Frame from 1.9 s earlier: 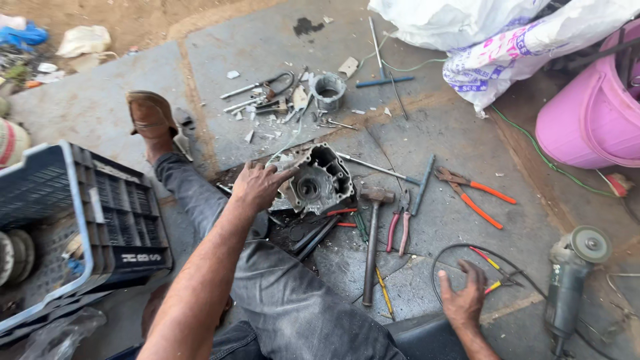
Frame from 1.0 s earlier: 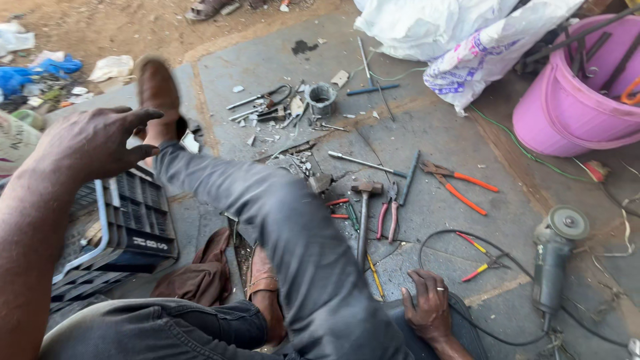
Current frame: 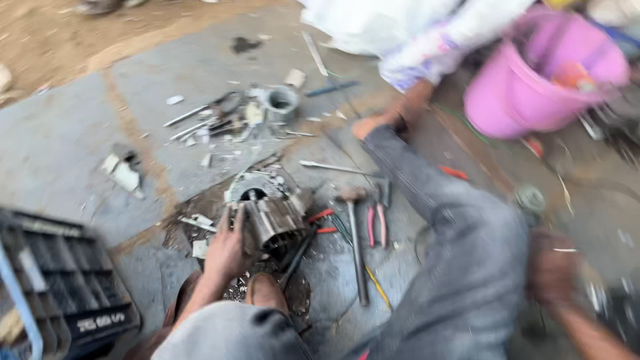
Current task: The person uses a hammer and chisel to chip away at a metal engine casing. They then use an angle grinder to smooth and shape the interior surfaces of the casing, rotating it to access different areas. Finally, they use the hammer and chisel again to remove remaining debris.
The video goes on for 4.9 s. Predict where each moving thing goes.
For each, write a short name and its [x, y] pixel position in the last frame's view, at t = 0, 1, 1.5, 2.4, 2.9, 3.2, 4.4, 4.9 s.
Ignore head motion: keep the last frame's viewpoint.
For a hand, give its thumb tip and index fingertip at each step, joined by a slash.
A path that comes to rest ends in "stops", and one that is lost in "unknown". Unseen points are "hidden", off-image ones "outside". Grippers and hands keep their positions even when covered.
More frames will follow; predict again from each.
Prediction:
metal engine casing: [274, 218] [290, 201] [296, 196] [268, 186] [251, 172] [238, 176] [251, 186] [237, 179]
left hand: [253, 246]/[239, 197] [263, 225]/[272, 177] [282, 223]/[284, 171] [253, 185]/[234, 163] [231, 173]/[227, 178] [218, 179]/[219, 183] [240, 197]/[218, 193] [224, 190]/[216, 194]
right hand: [430, 194]/[432, 179] [367, 173]/[366, 157] [367, 169]/[367, 153] [372, 176]/[370, 161] [371, 180]/[368, 166] stops

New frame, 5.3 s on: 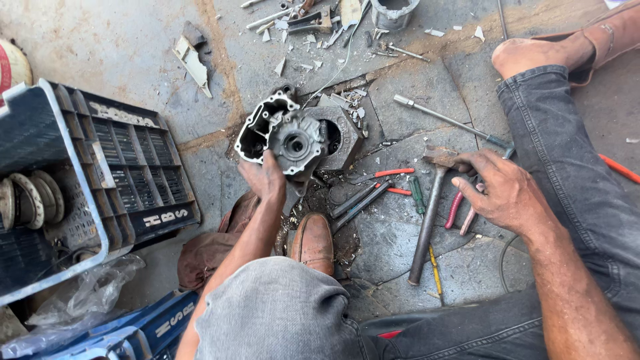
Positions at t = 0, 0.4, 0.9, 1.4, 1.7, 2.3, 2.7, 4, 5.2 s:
metal engine casing: [282, 137] [291, 139] [285, 129] [284, 124] [286, 123] [282, 122] [274, 125] stops
long flat steel chisel: [361, 205] [361, 205] [361, 205] [361, 205] [361, 205] [361, 205] [378, 184] [201, 115] [259, 103]
left hand: [270, 150]/[248, 148] [286, 150]/[252, 148] [279, 148]/[251, 126] [278, 145]/[261, 121] [278, 143]/[258, 120] [277, 141]/[247, 124] [365, 198]/[362, 190] [276, 120]/[263, 104] [306, 107]/[307, 108]
right hand: [456, 181]/[462, 158] [453, 180]/[457, 156] [453, 183]/[456, 159] [451, 185]/[454, 159] [452, 184]/[456, 159] [454, 182]/[459, 162] [452, 191]/[460, 176] [448, 184]/[456, 170] [447, 193]/[462, 186]

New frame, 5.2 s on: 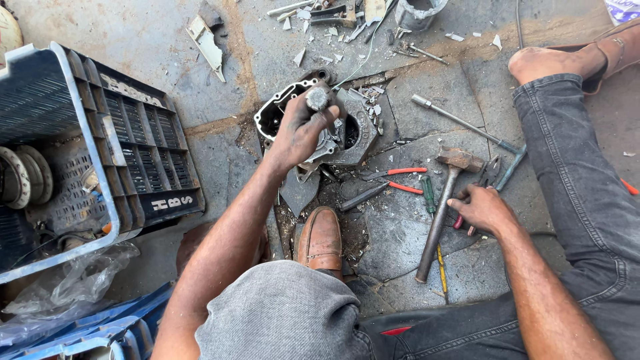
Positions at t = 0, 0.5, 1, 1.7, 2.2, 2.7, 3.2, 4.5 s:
long flat steel chisel: [322, 106] [303, 107] [298, 108] [322, 115] [329, 114] [328, 121] [312, 108] [86, 267]
steel-handled hammer: [442, 208] [442, 208] [442, 208] [444, 211] [454, 192] [364, 202] [436, 228] [421, 270]
left hand: [336, 110]/[335, 111] [329, 98]/[324, 116] [320, 95]/[321, 111] [348, 105]/[334, 123] [350, 106]/[341, 121] [368, 123]/[360, 114] [339, 98]/[326, 111] [151, 175]/[129, 207]
right hand: [450, 203]/[463, 197] [448, 204]/[459, 198] [447, 204]/[460, 197] [441, 198]/[448, 201] [444, 206]/[459, 178] [389, 212]/[389, 151] [418, 222]/[430, 175] [403, 217]/[403, 222]

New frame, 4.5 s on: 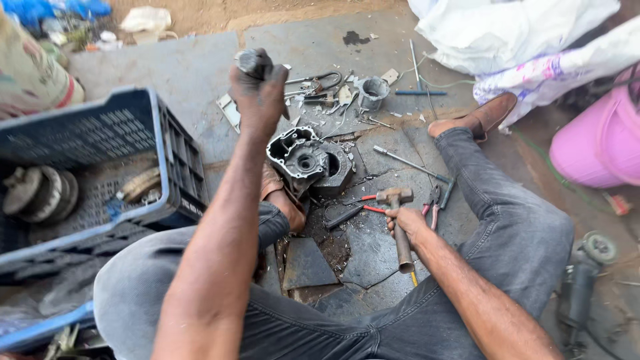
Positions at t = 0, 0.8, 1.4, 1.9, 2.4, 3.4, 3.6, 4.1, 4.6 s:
long flat steel chisel: [261, 80] [236, 78] [216, 78] [221, 93] [230, 86] [235, 89] [235, 86] [238, 88] [240, 89]
short dark steel punch: [344, 217] [344, 217] [344, 217] [339, 218] [337, 184] [346, 178] [372, 164] [346, 176] [341, 176]
steel-handled hammer: [399, 226] [394, 213] [414, 209] [422, 194] stops
left hand: [281, 70]/[273, 75] [254, 67]/[247, 75] [237, 82]/[230, 88] [237, 96]/[221, 101] [245, 92]/[231, 94] [251, 103]/[236, 99] [252, 101]/[238, 99] [257, 102]/[242, 96] [258, 104]/[240, 101]
right hand: [387, 212]/[388, 216] [389, 204]/[389, 206] [396, 207]/[398, 197] [359, 210]/[355, 204] [353, 181]/[353, 179] [357, 176]/[360, 169] [368, 161]/[373, 155] [355, 176]/[359, 167] [349, 175]/[351, 168]

